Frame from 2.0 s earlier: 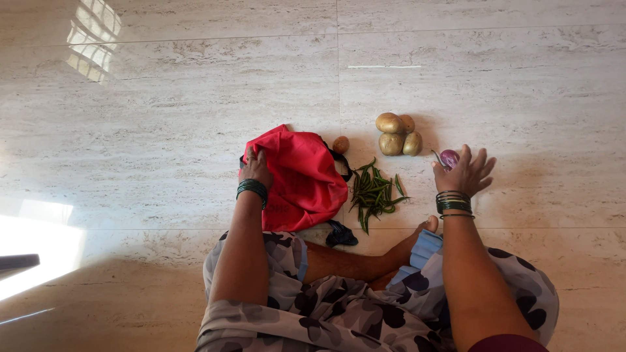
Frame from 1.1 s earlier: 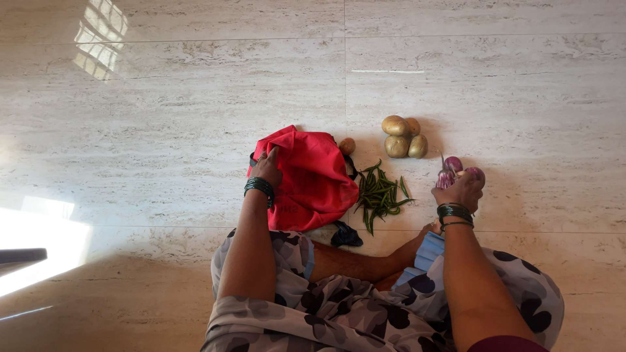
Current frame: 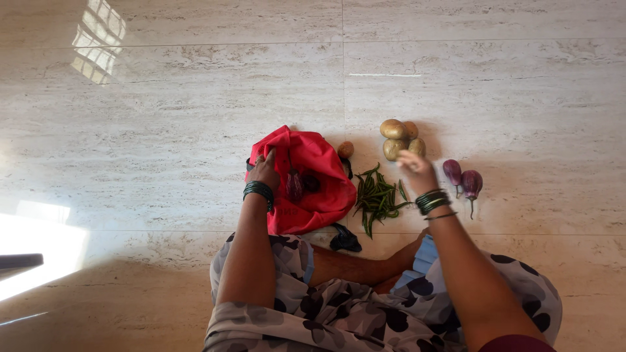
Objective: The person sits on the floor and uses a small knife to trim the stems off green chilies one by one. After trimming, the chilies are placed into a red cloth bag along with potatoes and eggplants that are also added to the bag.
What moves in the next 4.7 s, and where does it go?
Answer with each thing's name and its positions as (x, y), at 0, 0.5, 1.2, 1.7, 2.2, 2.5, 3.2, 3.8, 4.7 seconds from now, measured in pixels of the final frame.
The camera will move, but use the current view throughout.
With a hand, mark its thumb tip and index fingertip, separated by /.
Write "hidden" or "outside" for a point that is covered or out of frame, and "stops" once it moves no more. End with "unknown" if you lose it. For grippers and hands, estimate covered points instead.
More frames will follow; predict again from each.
small purple eggplant: (452, 171) (448, 170) (333, 174) (305, 171) hidden hidden hidden hidden hidden
plump purple eggplant: (471, 183) (466, 178) (347, 191) (307, 183) hidden hidden hidden hidden hidden
right hand: (397, 161)/(400, 154) (439, 183)/(459, 168) (338, 190)/(339, 175) (326, 195)/(332, 175) (362, 175)/(364, 165) (399, 155)/(404, 146) (387, 133)/(394, 119) (346, 147)/(345, 142) (410, 153)/(418, 145)

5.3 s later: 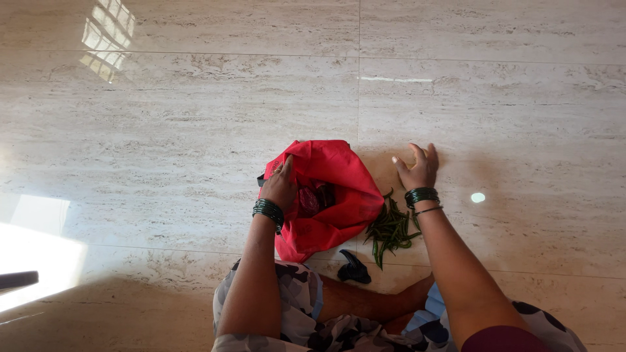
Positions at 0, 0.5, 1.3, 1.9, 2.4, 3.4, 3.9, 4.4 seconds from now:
red cloth bag: (322, 198) (323, 197) (313, 199) (307, 202) (309, 201) (307, 186) (301, 186) (301, 186)
round potato: (412, 172) (415, 172) (307, 223) stops
small tan potato: (424, 154) (427, 163) (285, 203) (285, 203) hidden hidden hidden hidden
small brown potato: (360, 160) (360, 160) (360, 160) (351, 157) (324, 185) hidden hidden hidden
left hand: (292, 181)/(289, 154) (288, 182)/(291, 156) (261, 182)/(265, 159) (261, 181)/(263, 158) (272, 178)/(274, 153) (293, 174)/(294, 160) (371, 216)/(376, 188) (383, 223)/(380, 198)
right hand: (392, 160)/(410, 145) (399, 172)/(414, 170) (366, 145)/(367, 139) (346, 177)/(342, 153) (332, 201)/(321, 175) (421, 194)/(425, 181) (380, 254)/(401, 203) (376, 245)/(392, 203)

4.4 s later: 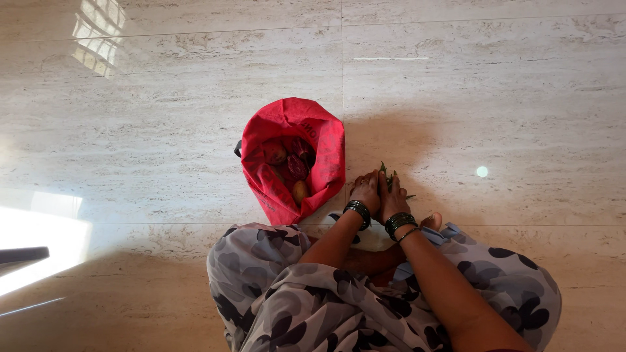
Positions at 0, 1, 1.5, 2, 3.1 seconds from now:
bunch of green chilies: (384, 188) (391, 175) (296, 150) (285, 163) (285, 163)
few loose green chilies: hidden (376, 220) (376, 220) (376, 220) (372, 198)
left hand: (377, 192)/(373, 168) (384, 174)/(386, 157) (285, 153)/(284, 132) (315, 155)/(318, 153) (373, 201)/(367, 190)
right hand: (369, 213)/(382, 171) (391, 188)/(393, 155) (299, 167)/(290, 130) (400, 177)/(403, 161) (374, 200)/(373, 188)

